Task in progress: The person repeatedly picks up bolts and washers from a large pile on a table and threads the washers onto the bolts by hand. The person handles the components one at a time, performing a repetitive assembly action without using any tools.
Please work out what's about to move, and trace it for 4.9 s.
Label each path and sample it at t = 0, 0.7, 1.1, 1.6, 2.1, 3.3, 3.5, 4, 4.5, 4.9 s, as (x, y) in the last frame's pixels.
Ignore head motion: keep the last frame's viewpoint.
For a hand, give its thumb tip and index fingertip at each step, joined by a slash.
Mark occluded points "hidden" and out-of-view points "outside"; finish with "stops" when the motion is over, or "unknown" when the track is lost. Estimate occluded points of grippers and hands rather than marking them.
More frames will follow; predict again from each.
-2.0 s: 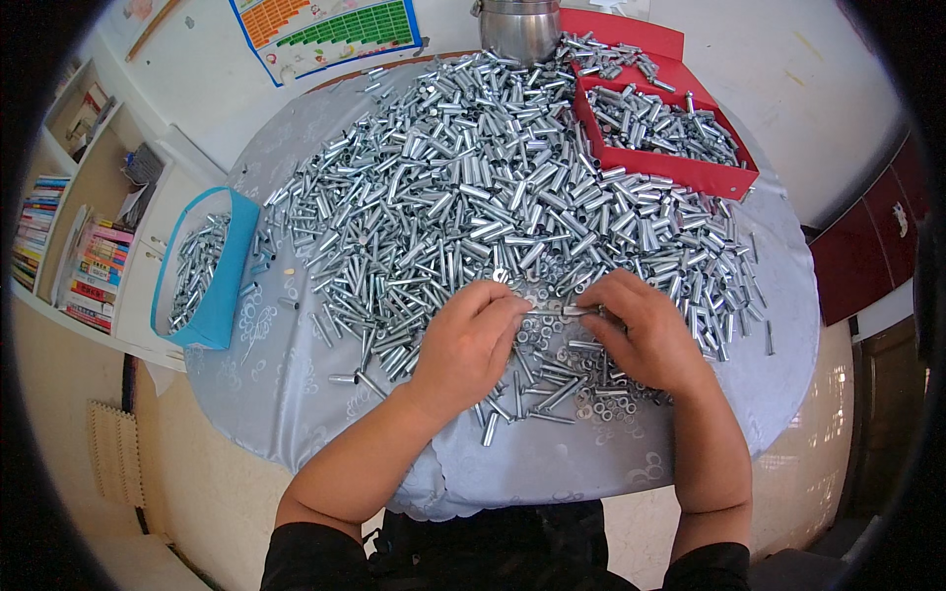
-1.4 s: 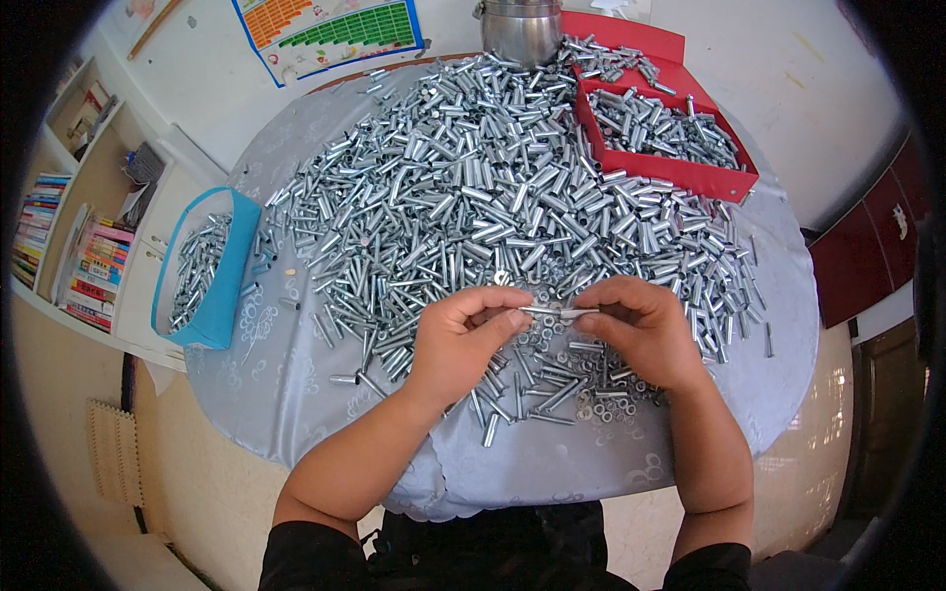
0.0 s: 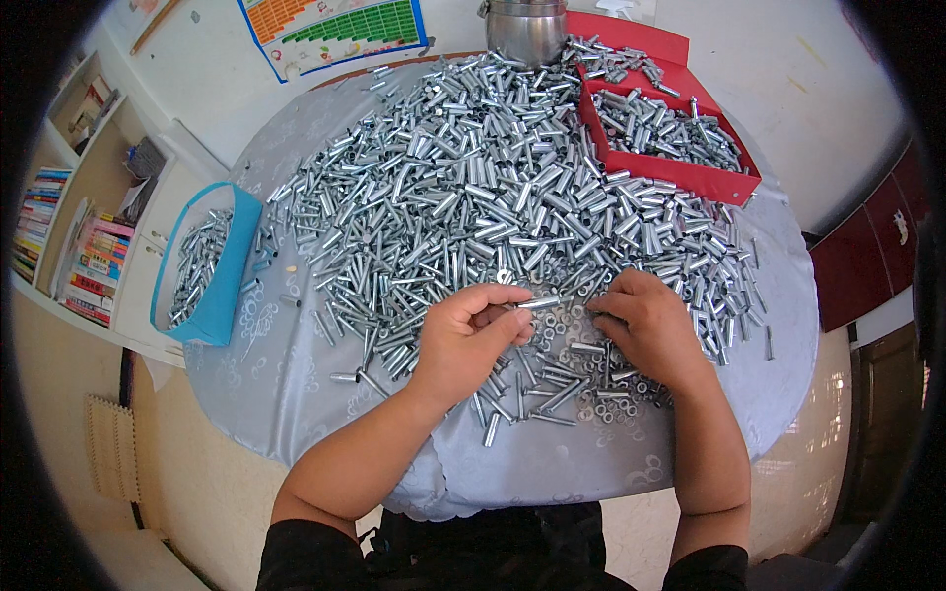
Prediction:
steel expansion bolt with sleeve: (538, 303) (551, 309) (550, 309) (552, 317) (555, 319) (548, 306) (550, 308) (556, 316) (537, 293) (539, 294)
left hand: (523, 317)/(527, 296) (530, 320)/(534, 302) (528, 319)/(532, 301) (534, 327)/(542, 306) (532, 330)/(540, 312) (527, 318)/(533, 300) (529, 319)/(535, 303) (534, 326)/(542, 310) (514, 305)/(521, 288) (516, 305)/(524, 289)
right hand: (606, 322)/(602, 311) (598, 311)/(601, 307) (587, 323)/(589, 314) (578, 332)/(575, 311) (578, 330)/(581, 306) (593, 309)/(595, 301) (586, 314)/(588, 305) (581, 328)/(583, 314) (575, 341)/(578, 329) (573, 363)/(568, 348)

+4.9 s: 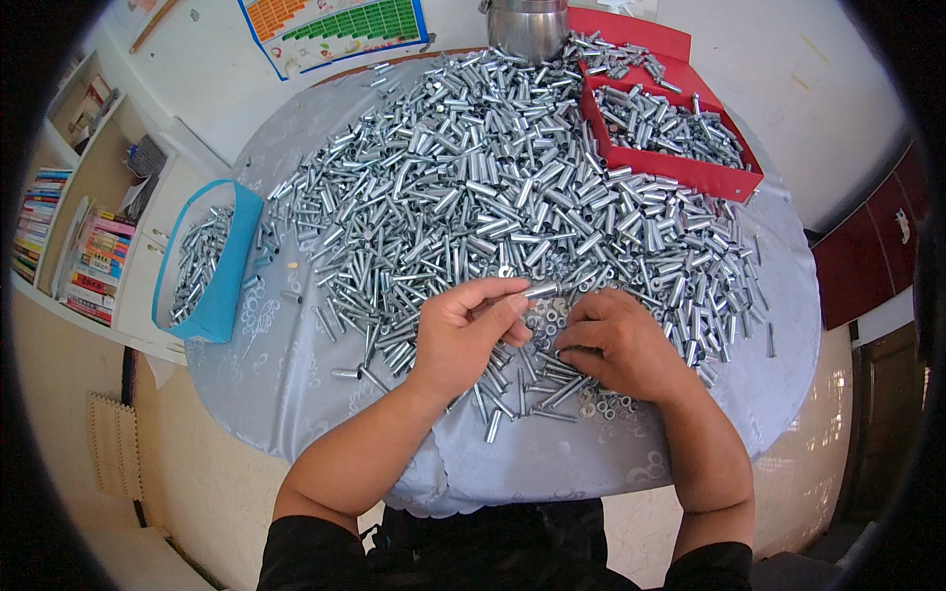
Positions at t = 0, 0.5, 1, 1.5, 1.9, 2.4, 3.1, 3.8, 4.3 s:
steel expansion bolt with sleeve: (540, 290) (550, 299) (554, 307) stops
left hand: (517, 301)/(525, 285) (524, 310)/(533, 295) (530, 317)/(538, 302) stops
right hand: (574, 359)/(569, 344) (585, 315)/(591, 300) (581, 314)/(585, 302) (588, 304)/(594, 308) (578, 320)/(584, 304) (583, 330)/(586, 308) stops

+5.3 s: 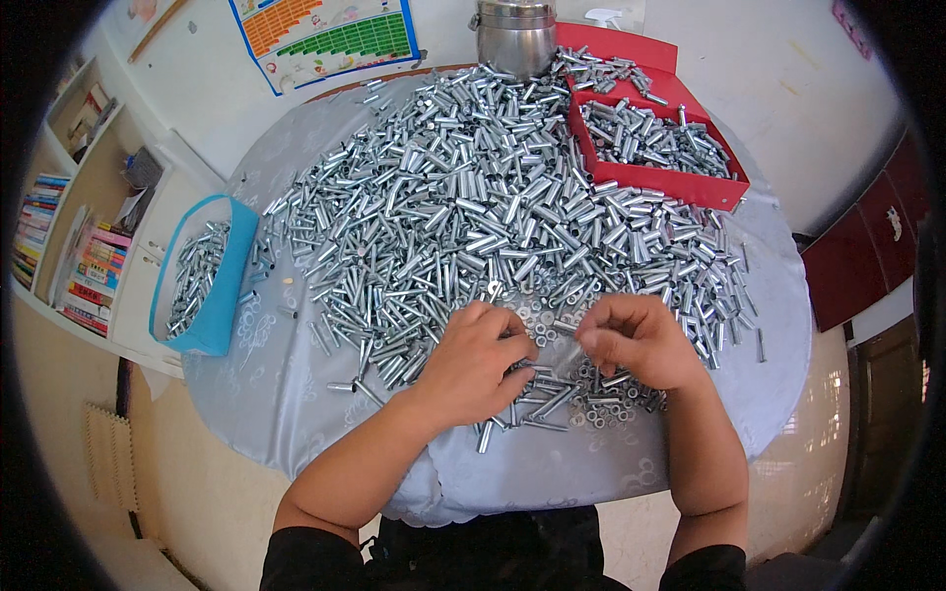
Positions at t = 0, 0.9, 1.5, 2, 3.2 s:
left hand: (526, 373)/(532, 356) (509, 324)/(513, 312) (503, 319)/(511, 306) (511, 324)/(519, 309) (523, 335)/(528, 313)
right hand: (585, 334)/(584, 335) (608, 290)/(609, 278) (584, 324)/(571, 298) (580, 331)/(570, 309) (575, 327)/(574, 317)

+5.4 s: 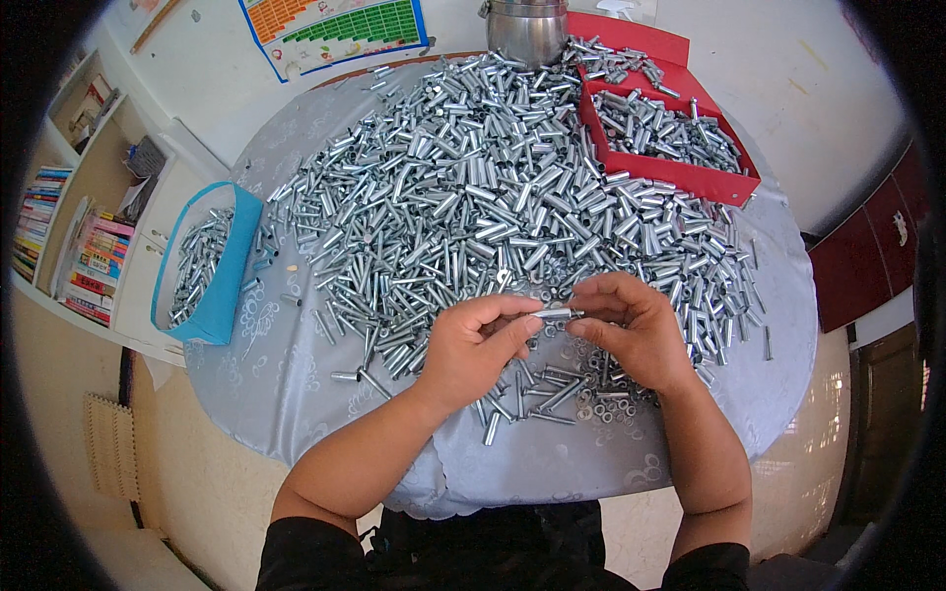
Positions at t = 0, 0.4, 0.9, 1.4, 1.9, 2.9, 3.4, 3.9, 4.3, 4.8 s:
right hand: (575, 327)/(583, 312) (584, 333)/(590, 317) (589, 344)/(586, 334) (585, 314)/(585, 306) (586, 310)/(578, 300) (581, 320)/(578, 303) (574, 333)/(575, 313) (582, 316)/(579, 295) (581, 315)/(578, 301) (583, 307)/(582, 306)

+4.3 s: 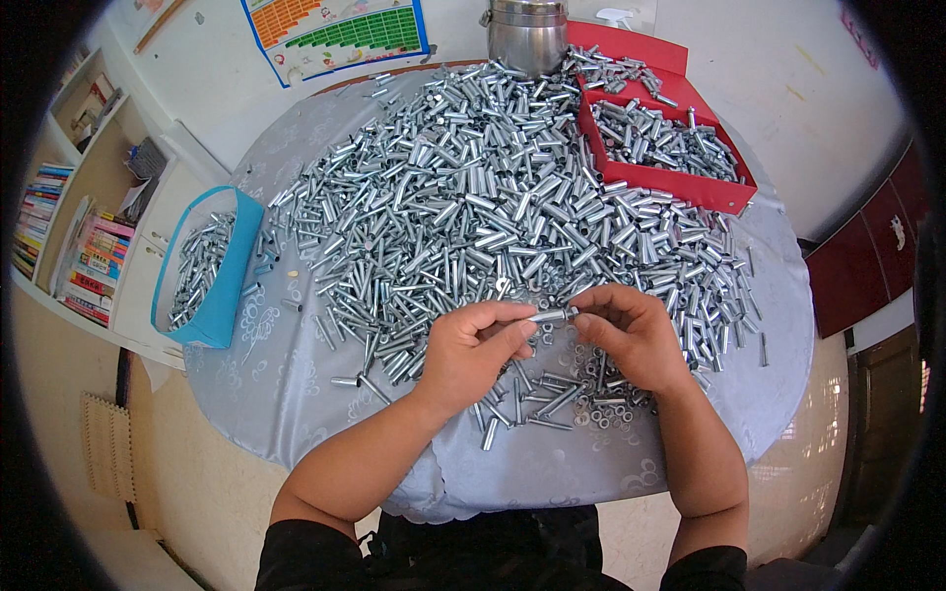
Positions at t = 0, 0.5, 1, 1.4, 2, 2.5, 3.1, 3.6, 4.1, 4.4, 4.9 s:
left hand: (527, 328)/(532, 312) (528, 332)/(533, 315) (529, 334)/(535, 317) (529, 333)/(535, 317) (531, 333)/(536, 316) (530, 334)/(535, 318) (531, 336)/(536, 318) (532, 339)/(538, 317) (499, 301)/(504, 282) (493, 298)/(498, 283) (513, 369)/(520, 357)
right hand: (579, 323)/(575, 309) (580, 314)/(579, 314) (578, 330)/(579, 321) (580, 330)/(581, 317) (579, 331)/(582, 320) (577, 333)/(580, 324) (576, 328)/(578, 324) (580, 323)/(576, 317) (687, 247)/(640, 229) (650, 267)/(620, 271) (634, 274)/(615, 280)

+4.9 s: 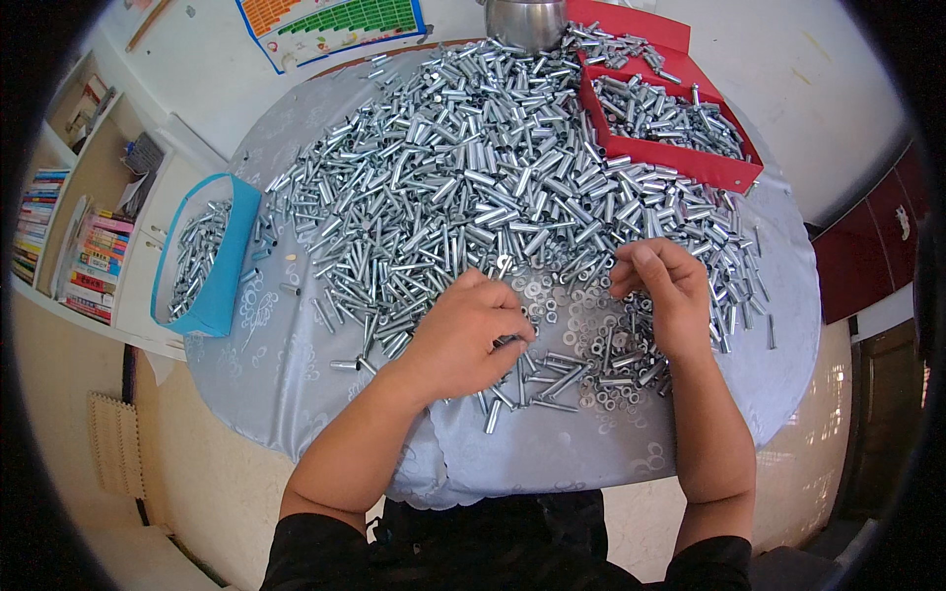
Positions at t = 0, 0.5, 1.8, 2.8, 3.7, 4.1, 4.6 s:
steel expansion bolt with sleeve: hidden hidden (519, 286) (540, 294) (554, 291) (548, 295) (532, 281)
left hand: (516, 349)/(523, 337) (505, 357)/(517, 343) (520, 295)/(522, 263) (517, 291)/(520, 278) (527, 303)/(534, 284) (531, 308)/(537, 289) (514, 290)/(521, 277)
right hand: (639, 250)/(619, 257) (640, 247)/(620, 257) (604, 322)/(608, 313) (578, 315)/(575, 295) (583, 301)/(579, 283) (579, 310)/(576, 291) (587, 325)/(585, 314)

